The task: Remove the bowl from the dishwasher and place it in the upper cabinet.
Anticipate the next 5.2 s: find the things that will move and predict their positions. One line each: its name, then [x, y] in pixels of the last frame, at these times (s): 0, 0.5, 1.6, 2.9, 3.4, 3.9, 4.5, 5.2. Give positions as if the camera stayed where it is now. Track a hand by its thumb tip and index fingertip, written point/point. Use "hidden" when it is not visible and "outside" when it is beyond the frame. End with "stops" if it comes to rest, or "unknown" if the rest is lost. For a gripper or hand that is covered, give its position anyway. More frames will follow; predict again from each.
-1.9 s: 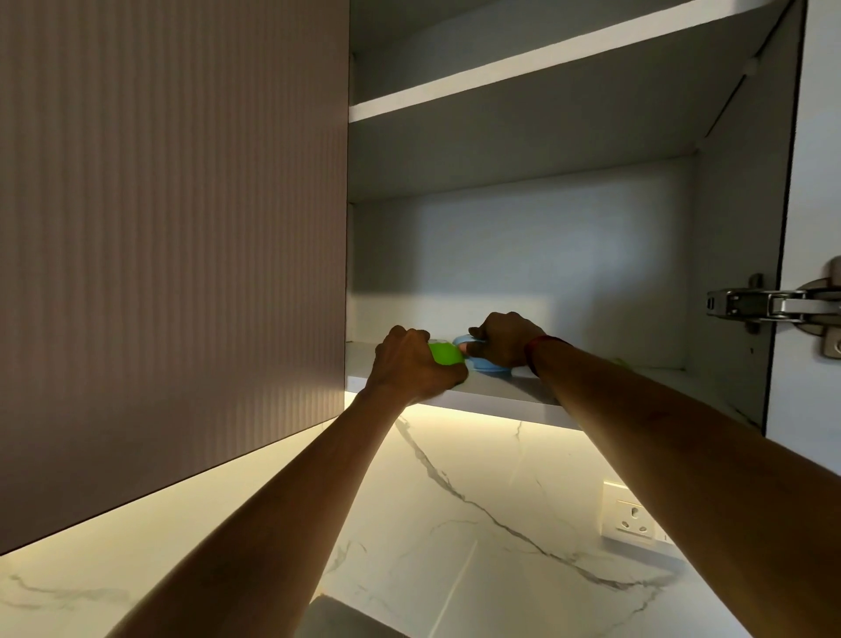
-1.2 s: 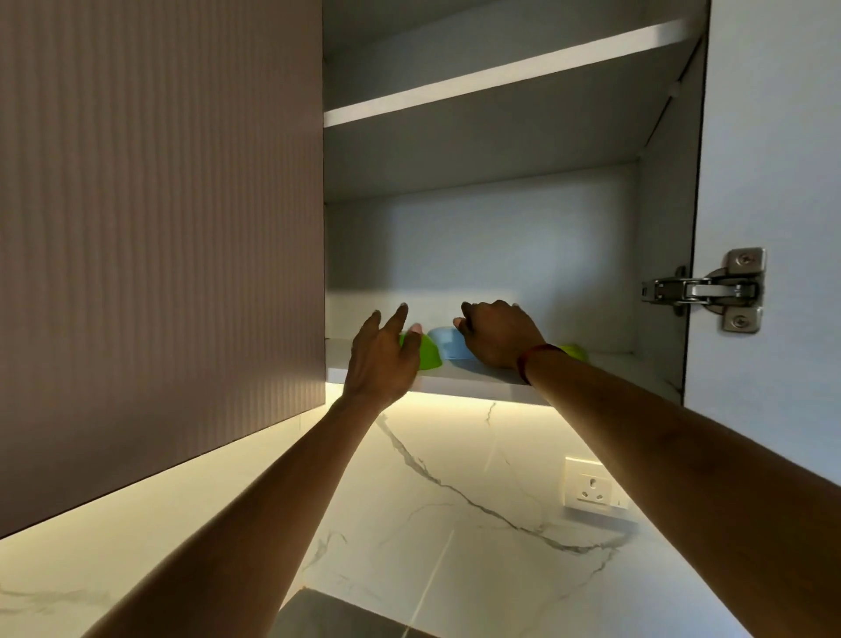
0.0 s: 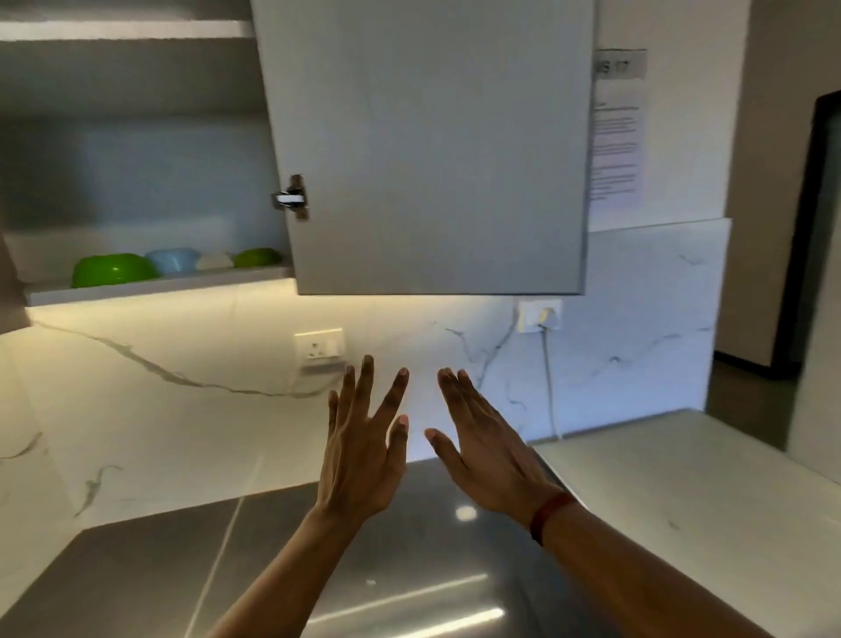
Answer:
white floral bowl: hidden outside outside outside outside outside outside [329, 412]
left hand: [407, 423]/[404, 375] outside outside outside outside outside outside [247, 469]/[239, 439]
right hand: [440, 433]/[456, 375] outside outside outside outside outside outside [318, 430]/[333, 367]

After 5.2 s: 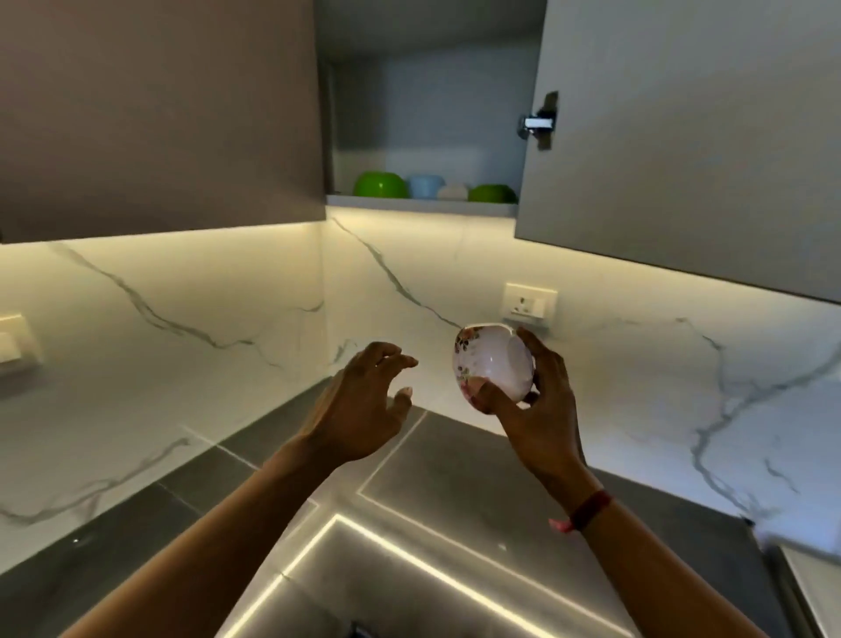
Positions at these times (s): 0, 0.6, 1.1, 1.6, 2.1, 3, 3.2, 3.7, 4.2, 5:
white floral bowl: [493, 366] [441, 174] [450, 182] [450, 184] stops
ribbed upper cabinet door: [690, 132] [690, 132] [690, 132] [690, 132] [690, 132] [690, 132] [690, 132] [690, 132] outside outside
left hand: [408, 385]/[411, 356] [387, 233]/[390, 203] [393, 223]/[395, 195] [402, 223]/[402, 190] [405, 222]/[400, 169] [458, 292]/[455, 243] [497, 320]/[492, 264] [693, 366]/[727, 274] outside outside
right hand: [475, 379]/[516, 322] [420, 174]/[458, 147] [430, 177]/[466, 168] [424, 182]/[465, 180] [425, 190]/[469, 163] [463, 295]/[485, 256] [493, 317]/[520, 276] [698, 367]/[756, 284] outside outside

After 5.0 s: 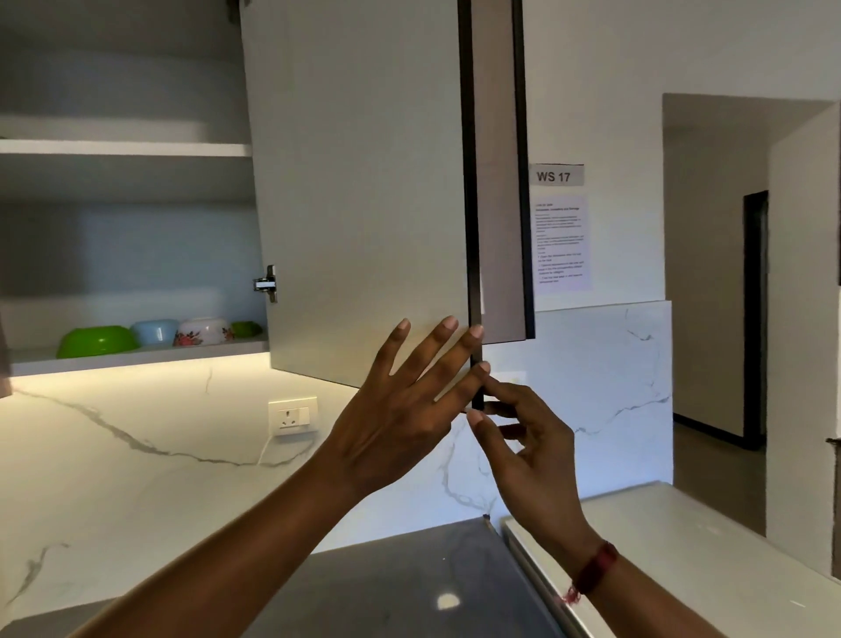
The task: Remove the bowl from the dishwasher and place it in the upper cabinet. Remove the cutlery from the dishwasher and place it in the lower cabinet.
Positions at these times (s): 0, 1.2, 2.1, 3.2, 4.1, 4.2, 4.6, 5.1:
ribbed upper cabinet door: [365, 178] [154, 172] [104, 173] [145, 235] hidden hidden hidden hidden
left hand: [449, 401]/[474, 350] [120, 549]/[99, 436] [11, 502]/outside [168, 487]/[151, 419] outside outside outside outside
right hand: [473, 411]/[480, 382] [95, 523]/[128, 398] [96, 494]/[66, 412] [193, 495]/[182, 429] outside outside outside outside

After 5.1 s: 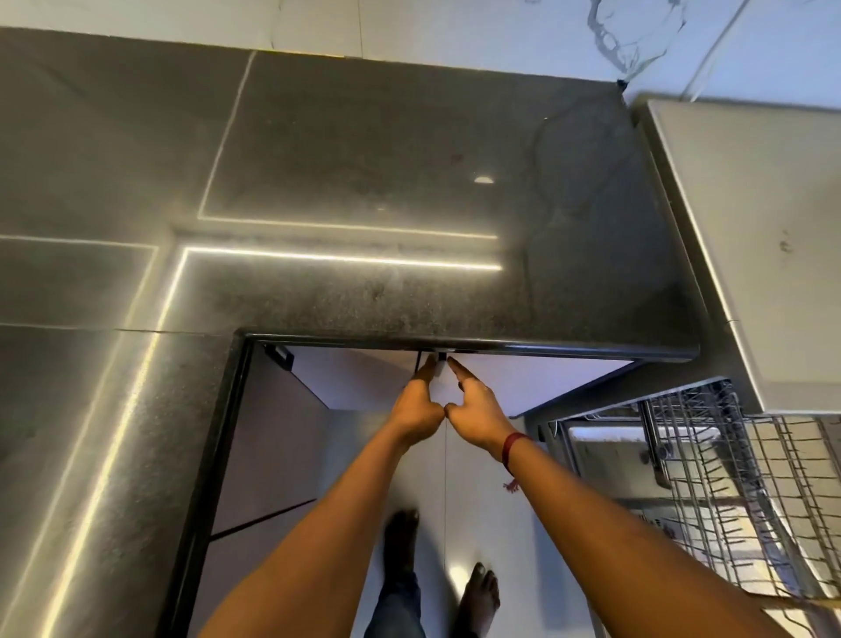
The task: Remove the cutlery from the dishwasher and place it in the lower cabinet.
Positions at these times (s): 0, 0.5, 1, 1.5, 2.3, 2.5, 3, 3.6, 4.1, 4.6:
lower cabinet door with black handle: [519, 381] [524, 380] [554, 402] [551, 423] [600, 474] [609, 470] [625, 483] [641, 485] stops
left hand: [438, 412]/[430, 354] [450, 438]/[437, 378] [472, 524]/[465, 448] [431, 575]/[431, 489] [523, 633]/[520, 563] [539, 611]/[541, 548] [617, 600]/[627, 542] outside outside outside
right hand: [446, 404]/[452, 355] [456, 431]/[463, 372] [487, 485]/[468, 419] [509, 525]/[489, 460] outside/[677, 593] outside/[715, 598] outside/[759, 606] outside outside outside

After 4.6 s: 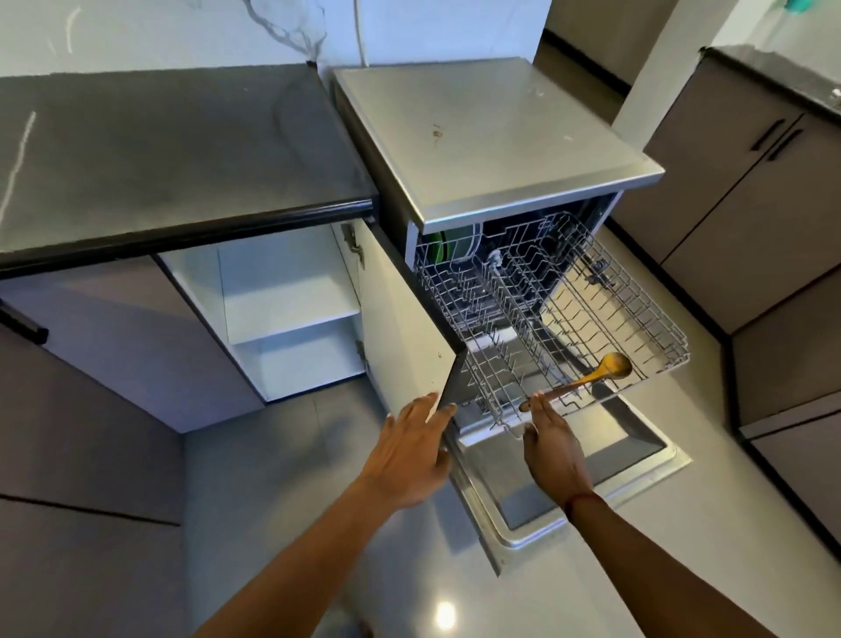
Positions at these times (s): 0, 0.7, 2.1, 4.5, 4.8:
wooden spoon: [578, 383] [586, 381] [573, 363] [254, 397] [259, 354]
left hand: [446, 444]/[453, 397] [466, 468]/[475, 429] [541, 379]/[539, 381] [260, 398]/[269, 376] [256, 350]/[271, 352]
right hand: [532, 425]/[533, 396] [544, 407]/[542, 395] [543, 373]/[533, 367] [265, 389]/[260, 380] [263, 353]/[255, 355]

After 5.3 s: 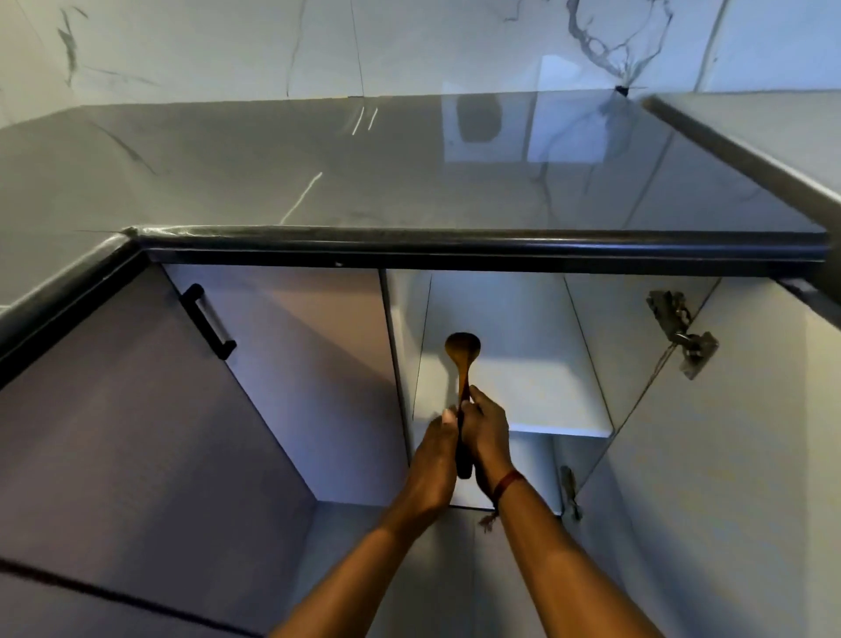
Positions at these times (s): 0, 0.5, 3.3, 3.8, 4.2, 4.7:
wooden spoon: [464, 399] [436, 362] [473, 367] stops
left hand: [449, 419]/[470, 413] [438, 391]/[438, 379] unknown
right hand: [467, 400]/[453, 403] [444, 366]/[435, 370] outside outside outside outside

